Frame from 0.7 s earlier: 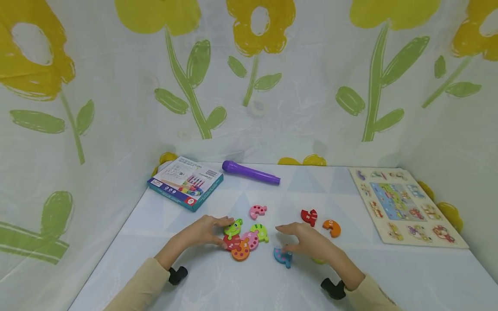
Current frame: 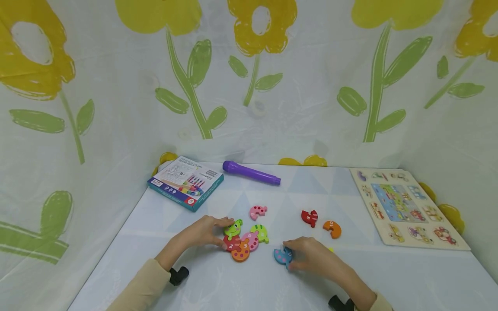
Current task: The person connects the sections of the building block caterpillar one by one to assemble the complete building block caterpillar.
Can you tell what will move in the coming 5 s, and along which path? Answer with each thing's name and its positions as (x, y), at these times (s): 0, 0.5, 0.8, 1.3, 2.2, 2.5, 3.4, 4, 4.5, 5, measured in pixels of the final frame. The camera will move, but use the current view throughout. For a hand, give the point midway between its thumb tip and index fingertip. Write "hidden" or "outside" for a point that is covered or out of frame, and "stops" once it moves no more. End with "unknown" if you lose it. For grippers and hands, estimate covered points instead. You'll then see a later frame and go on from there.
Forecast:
blue caterpillar block: (282, 257) (282, 257) (281, 257) (278, 251) (269, 245) stops
right hand: (283, 259) (283, 260) (282, 259) (278, 252) (270, 245) (271, 242) (268, 243) (270, 243) (272, 239) (279, 235)

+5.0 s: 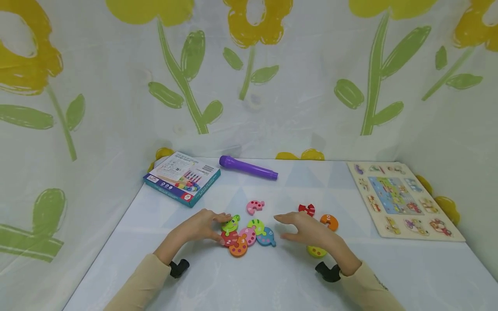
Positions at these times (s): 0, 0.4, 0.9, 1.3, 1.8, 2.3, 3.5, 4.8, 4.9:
yellow caterpillar block: (316, 251) (316, 251) (316, 251) (316, 248) (316, 249) (313, 250) (289, 247) (274, 247) (274, 247)
right hand: (276, 230) (291, 236) (303, 240) (314, 249) (319, 254) (314, 254) (287, 248) (275, 247) (275, 247)

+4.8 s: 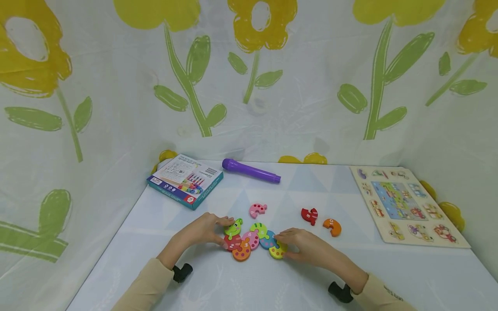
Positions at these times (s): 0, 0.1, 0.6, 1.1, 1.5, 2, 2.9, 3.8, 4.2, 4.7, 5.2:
dark red caterpillar block: (309, 216) (309, 216) (309, 216) (309, 216) (309, 216) (309, 215) (310, 215) (307, 213) (304, 213) (304, 212) (299, 213)
right hand: (277, 250) (277, 250) (278, 251) (282, 244) (290, 232) (303, 223) (310, 218) (305, 213) (300, 213) (299, 213) (292, 215)

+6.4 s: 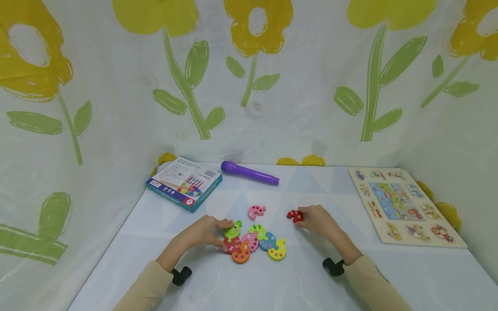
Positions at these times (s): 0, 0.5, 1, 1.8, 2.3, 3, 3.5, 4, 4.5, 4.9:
dark red caterpillar block: (295, 216) (296, 216) (294, 224) (288, 237) stops
right hand: (296, 220) (296, 220) (295, 227) (287, 241) (285, 242) (286, 243) (285, 238) (277, 226) (270, 221) (264, 219)

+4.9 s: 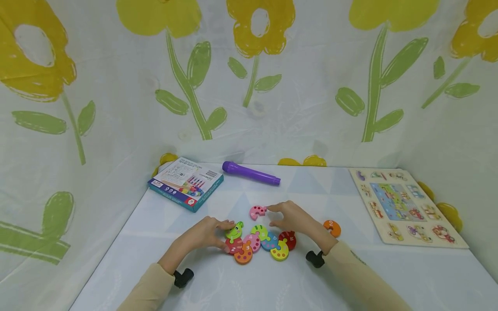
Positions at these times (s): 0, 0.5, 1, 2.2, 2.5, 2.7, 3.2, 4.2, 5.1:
pink dotted caterpillar block: (258, 212) (258, 211) (258, 212) (264, 213) (265, 213) (265, 213) (267, 211) (280, 215) (293, 225)
right hand: (266, 219) (261, 218) (254, 215) (265, 218) (263, 217) (262, 216) (267, 216) (280, 220) (294, 230)

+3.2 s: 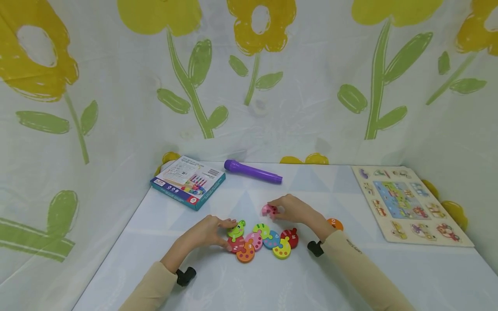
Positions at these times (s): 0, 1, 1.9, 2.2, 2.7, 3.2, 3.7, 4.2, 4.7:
pink dotted caterpillar block: (269, 210) (282, 214) (295, 224) (297, 227) stops
right hand: (268, 214) (282, 218) (296, 228) (297, 231) (296, 232) (297, 232) (297, 233) (307, 230) (317, 230)

